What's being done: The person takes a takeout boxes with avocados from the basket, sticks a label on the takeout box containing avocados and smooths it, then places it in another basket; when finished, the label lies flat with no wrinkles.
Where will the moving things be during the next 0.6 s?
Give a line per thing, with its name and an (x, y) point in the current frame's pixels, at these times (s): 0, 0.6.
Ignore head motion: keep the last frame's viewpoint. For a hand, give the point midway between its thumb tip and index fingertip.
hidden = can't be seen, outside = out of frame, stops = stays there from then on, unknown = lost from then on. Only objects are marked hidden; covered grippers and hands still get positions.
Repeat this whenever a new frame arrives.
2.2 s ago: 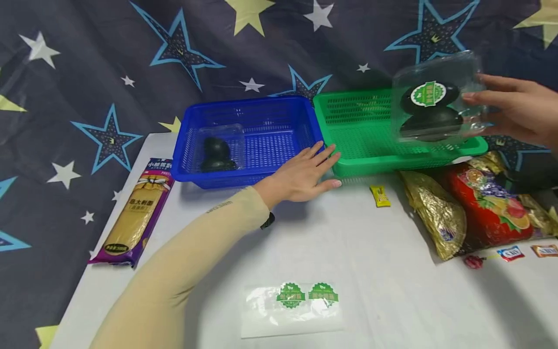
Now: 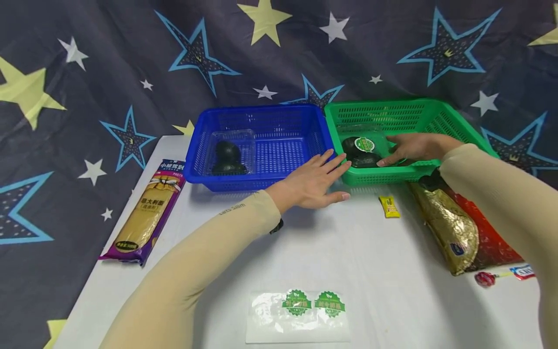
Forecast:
left hand: (359, 178) (326, 164)
right hand: (390, 148) (357, 129)

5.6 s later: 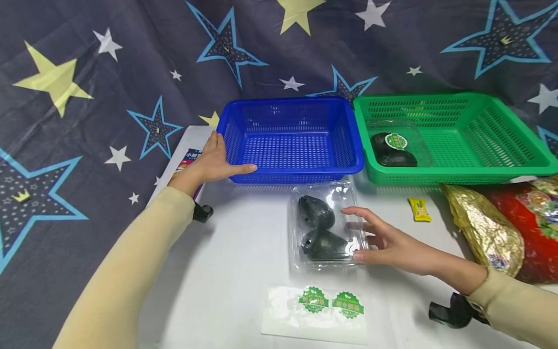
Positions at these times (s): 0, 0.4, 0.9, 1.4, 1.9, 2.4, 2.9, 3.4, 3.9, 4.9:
clear plastic box of avocados: (326, 226) (321, 222) (323, 222) (325, 224) (326, 222) (327, 221) (326, 225) (323, 226) (320, 224) (319, 217)
right hand: (357, 233) (352, 228) (353, 227) (354, 228) (356, 227) (363, 195) (350, 193) (360, 206) (362, 216) (354, 205)

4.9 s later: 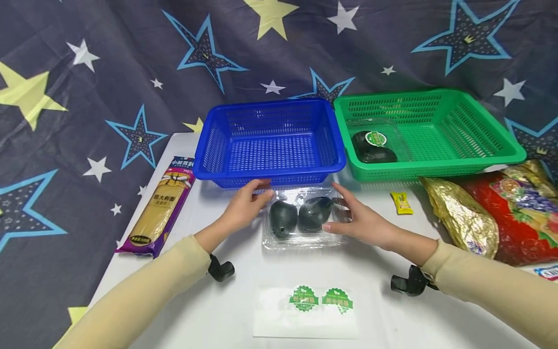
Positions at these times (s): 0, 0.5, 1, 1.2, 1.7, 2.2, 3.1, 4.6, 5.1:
round green label sticker: (303, 298) (303, 298) (303, 298) (303, 298) (303, 298) (303, 298) (303, 298) (303, 301) (302, 251)
left hand: (281, 189) (283, 207) (284, 205) (284, 206) (284, 207) (284, 207) (277, 263) unknown

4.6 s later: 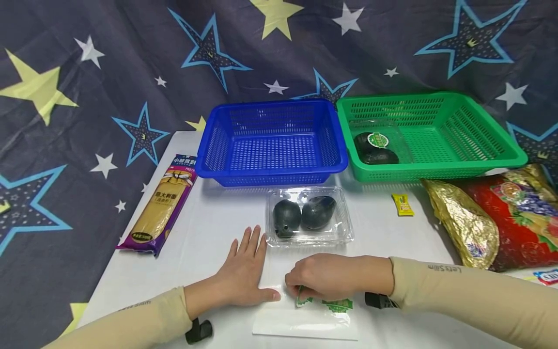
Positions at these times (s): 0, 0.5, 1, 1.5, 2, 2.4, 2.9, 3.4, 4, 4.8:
round green label sticker: (303, 300) (304, 250) (313, 205) (306, 207) stops
right hand: (309, 301) (307, 248) (313, 203) (306, 206) (305, 207) (309, 212) (313, 230) (302, 230) (314, 220) (303, 228)

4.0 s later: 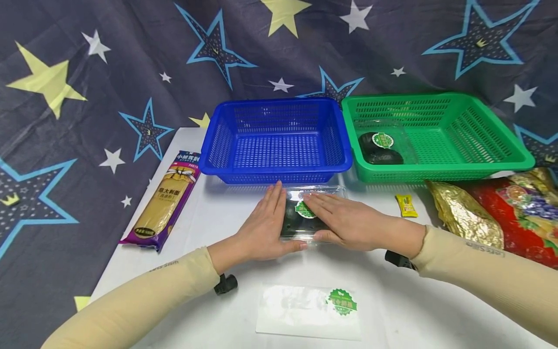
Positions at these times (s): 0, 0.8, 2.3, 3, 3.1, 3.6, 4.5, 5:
right hand: (317, 219) (306, 227) (309, 223) unknown

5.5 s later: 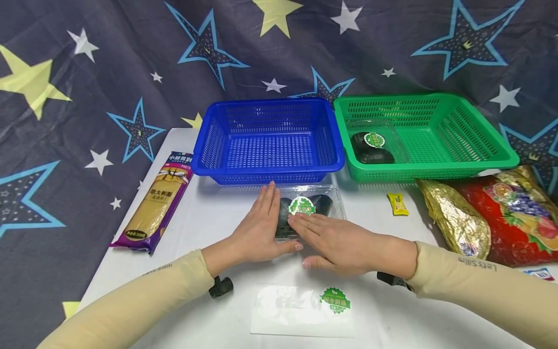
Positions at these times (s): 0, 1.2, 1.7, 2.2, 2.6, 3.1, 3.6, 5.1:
right hand: (304, 244) (315, 238) (306, 237) (294, 233) (309, 232) (323, 231) (321, 234) (304, 226)

